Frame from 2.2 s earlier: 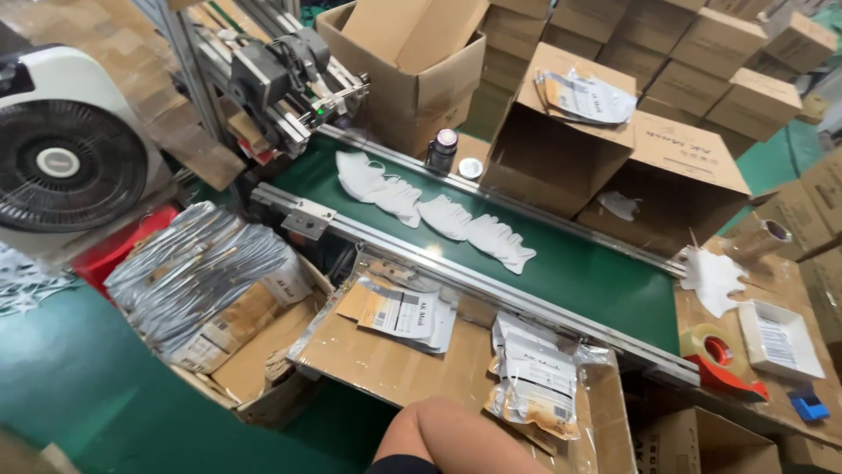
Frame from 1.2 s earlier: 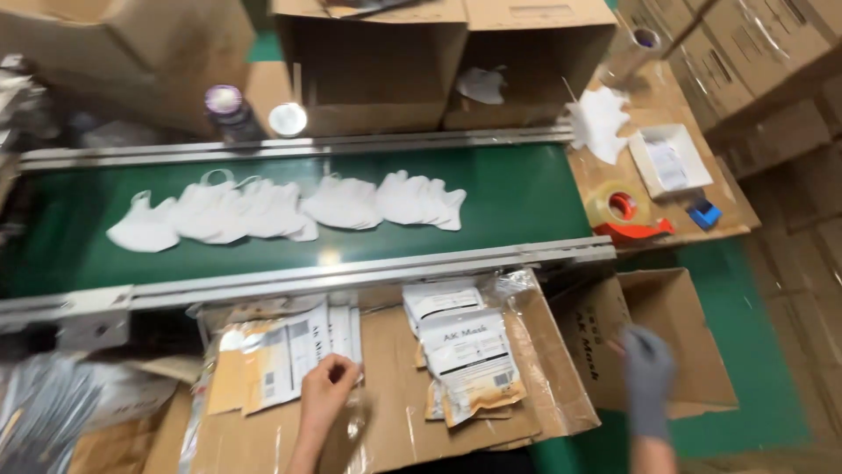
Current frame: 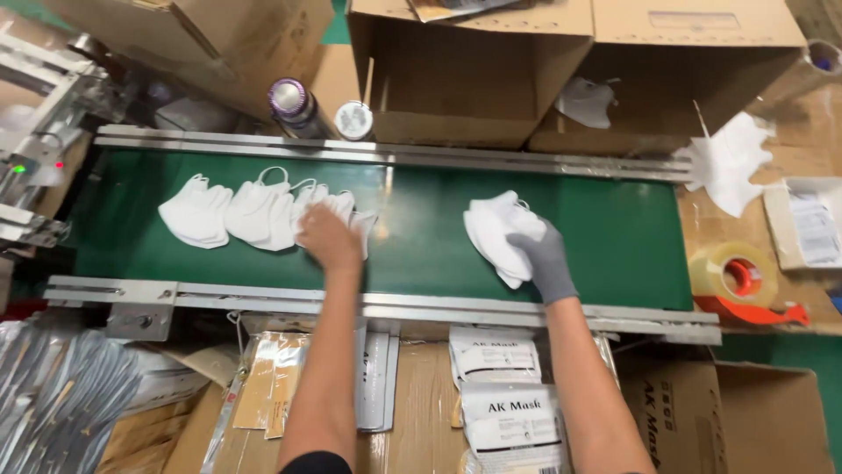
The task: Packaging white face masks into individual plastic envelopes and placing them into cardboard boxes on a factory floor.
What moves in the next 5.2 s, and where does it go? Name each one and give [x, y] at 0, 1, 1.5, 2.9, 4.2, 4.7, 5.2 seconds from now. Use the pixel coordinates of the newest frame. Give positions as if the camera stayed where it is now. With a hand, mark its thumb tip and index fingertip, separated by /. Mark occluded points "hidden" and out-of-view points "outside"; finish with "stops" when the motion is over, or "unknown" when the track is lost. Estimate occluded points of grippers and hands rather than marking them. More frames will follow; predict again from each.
stack of white face masks: [503, 234] [384, 198] [385, 246] [443, 293] [371, 456] outside outside
AK Mask plastic envelope: [292, 388] [292, 388] [292, 388] [292, 388] [317, 390] [305, 390] [315, 416]
left hand: [360, 228]/[337, 217] [380, 227]/[374, 211] [376, 254]/[368, 239] [422, 289]/[411, 248] [368, 352]/[366, 346] [363, 369]/[358, 360] [350, 404]/[342, 402]
right hand: [507, 238]/[513, 216] [411, 218]/[413, 194] [497, 214]/[497, 207] [431, 281]/[434, 239] [419, 350]/[427, 321] [428, 363]/[436, 329] [387, 391]/[389, 376]

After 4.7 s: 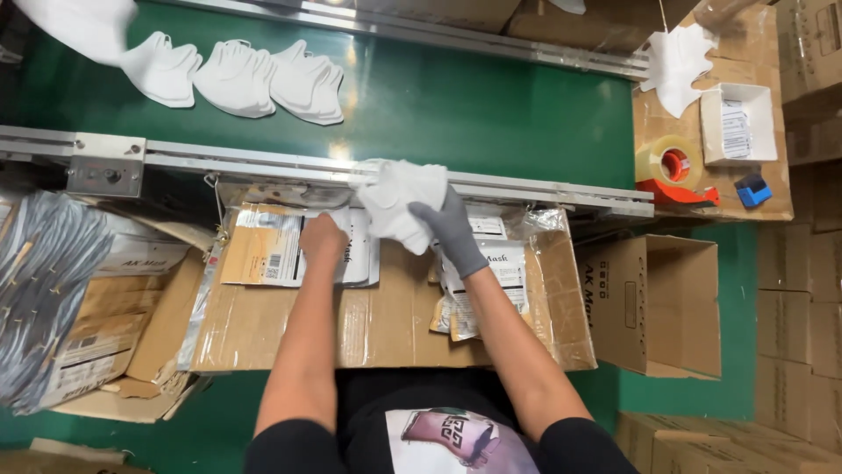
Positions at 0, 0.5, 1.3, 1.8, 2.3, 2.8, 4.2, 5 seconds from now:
stack of white face masks: [401, 201] [360, 243] [387, 214] [421, 247] hidden hidden hidden hidden
AK Mask plastic envelope: [283, 248] [305, 235] [315, 255] [408, 167] [410, 209] [393, 289] [461, 253] hidden
bunch of filled AK Mask envelopes: [489, 279] [489, 279] [489, 279] [489, 279] [489, 279] [489, 279] [479, 287] [736, 283]
left hand: [338, 237]/[333, 231] [335, 240]/[328, 238] [376, 233]/[374, 228] [378, 241]/[358, 226] [410, 266]/[406, 252] [362, 228]/[360, 229] [466, 324]/[441, 256] unknown
right hand: [410, 204]/[417, 179] [369, 233]/[370, 225] [389, 230]/[409, 204] [428, 223]/[441, 208] [413, 216]/[412, 191] [405, 258]/[403, 241] [517, 257]/[496, 256] [747, 288]/[758, 271]

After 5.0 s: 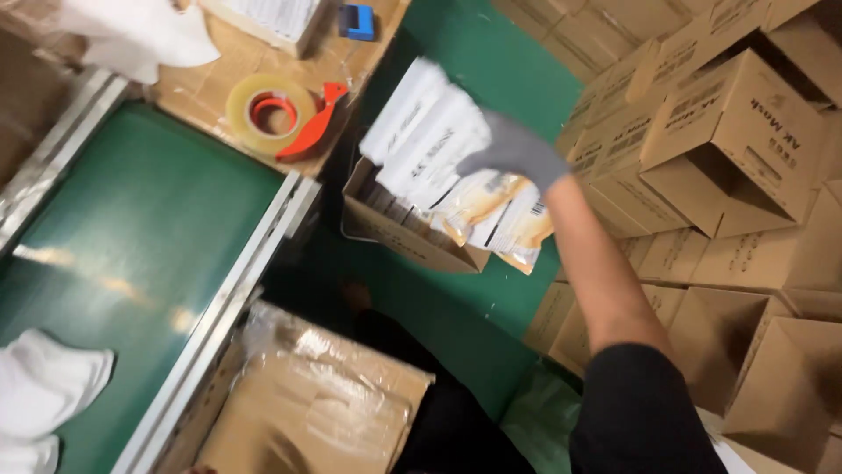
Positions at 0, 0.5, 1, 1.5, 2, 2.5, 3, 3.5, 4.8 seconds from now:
stack of white face masks: [53, 379] [53, 379] [53, 379] [53, 379] [39, 363] outside [18, 392] outside outside
bunch of filled AK Mask envelopes: [450, 165] [415, 224] [432, 216] [454, 227] stops
right hand: [456, 175]/[456, 122] [414, 222]/[412, 182] [432, 230]/[420, 208] [110, 277]/[149, 237] [27, 374]/[31, 317] outside outside outside outside

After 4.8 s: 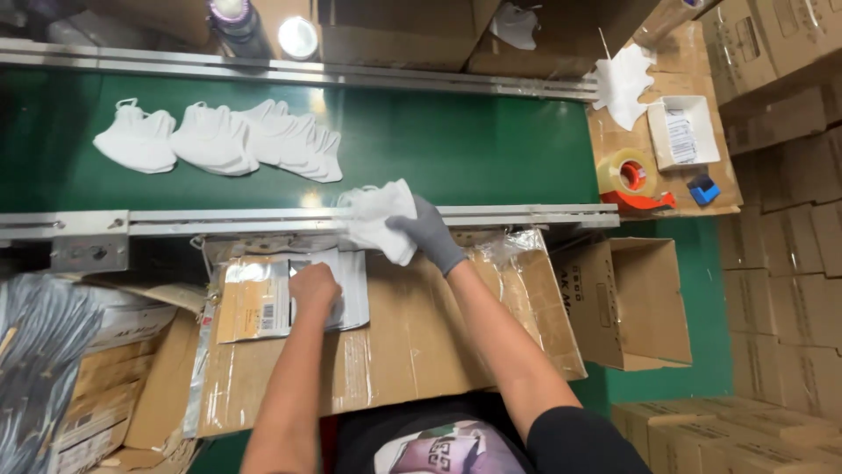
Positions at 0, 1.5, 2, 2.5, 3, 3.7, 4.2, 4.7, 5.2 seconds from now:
stack of white face masks: [297, 144] [297, 144] [297, 144] [297, 144] [297, 144] [299, 82] [389, 91] [445, 92] [359, 115]
AK Mask plastic envelope: [283, 298] [405, 257] [413, 297] [395, 285] [442, 269] stops
left hand: [332, 291]/[323, 289] [406, 293]/[394, 291] [397, 274]/[392, 273] [363, 254]/[358, 260] [295, 157]/[289, 147] [314, 137]/[305, 129] [233, 122]/[217, 122] [339, 135]/[329, 128] [348, 166]/[328, 136]
right hand: [393, 221]/[396, 201] [415, 279]/[413, 252] [416, 291]/[422, 281] [443, 297]/[449, 296] [393, 122]/[415, 145] [330, 113]/[334, 103] [408, 123]/[409, 112] [449, 124]/[461, 111] [360, 154]/[364, 107]

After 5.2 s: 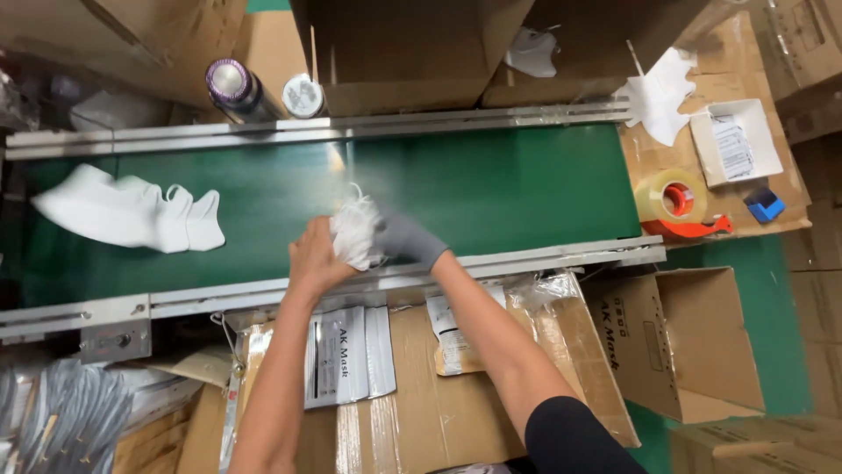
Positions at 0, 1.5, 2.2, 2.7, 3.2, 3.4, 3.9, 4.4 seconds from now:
stack of white face masks: [355, 230] [383, 325] [374, 395] [405, 383] hidden hidden hidden hidden
AK Mask plastic envelope: [316, 358] [305, 382] [323, 370] [394, 285] [406, 366] [385, 413] [415, 432] [482, 392]
left hand: [354, 256]/[331, 227] [357, 360]/[350, 359] [340, 383]/[337, 377] [392, 387]/[371, 380] [409, 413]/[390, 391] [370, 384]/[366, 374] [409, 394]/[399, 393] [410, 364]/[413, 364]
right hand: [365, 243]/[364, 191] [399, 319]/[402, 291] [386, 370]/[381, 358] [418, 347]/[414, 334] [430, 380]/[415, 358] [424, 387]/[432, 375] [416, 411]/[422, 395] [504, 402]/[495, 375]

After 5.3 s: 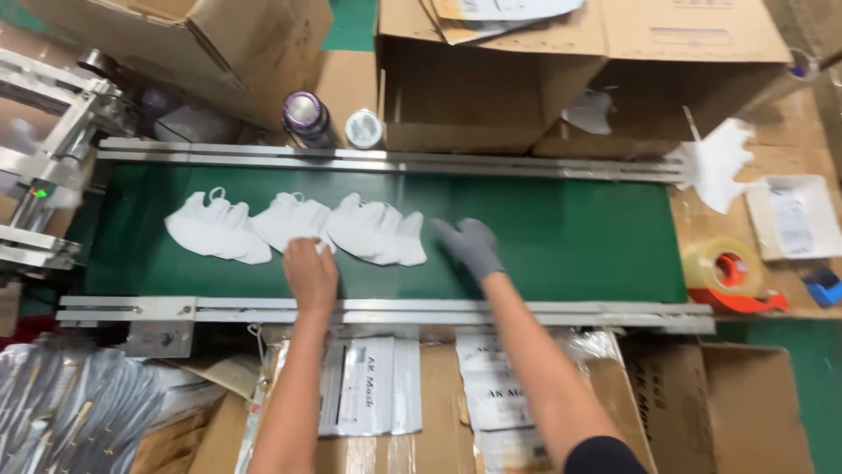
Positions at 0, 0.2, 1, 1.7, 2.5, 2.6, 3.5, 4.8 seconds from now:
stack of white face masks: [376, 232] [351, 232] [450, 229] [476, 280] [513, 289] [515, 288] [515, 292] [401, 269]
left hand: [335, 251]/[328, 246] [328, 231]/[306, 232] [342, 229]/[310, 209] [423, 292]/[385, 263] [413, 348]/[392, 284] [414, 350]/[391, 285] [340, 225]/[309, 217] [390, 306]/[364, 274]
right hand: [429, 227]/[451, 238] [360, 219]/[378, 213] [456, 221]/[461, 211] [484, 282]/[485, 261] [519, 292]/[525, 278] [518, 291]/[525, 278] [520, 288]/[524, 276] [413, 274]/[415, 235]

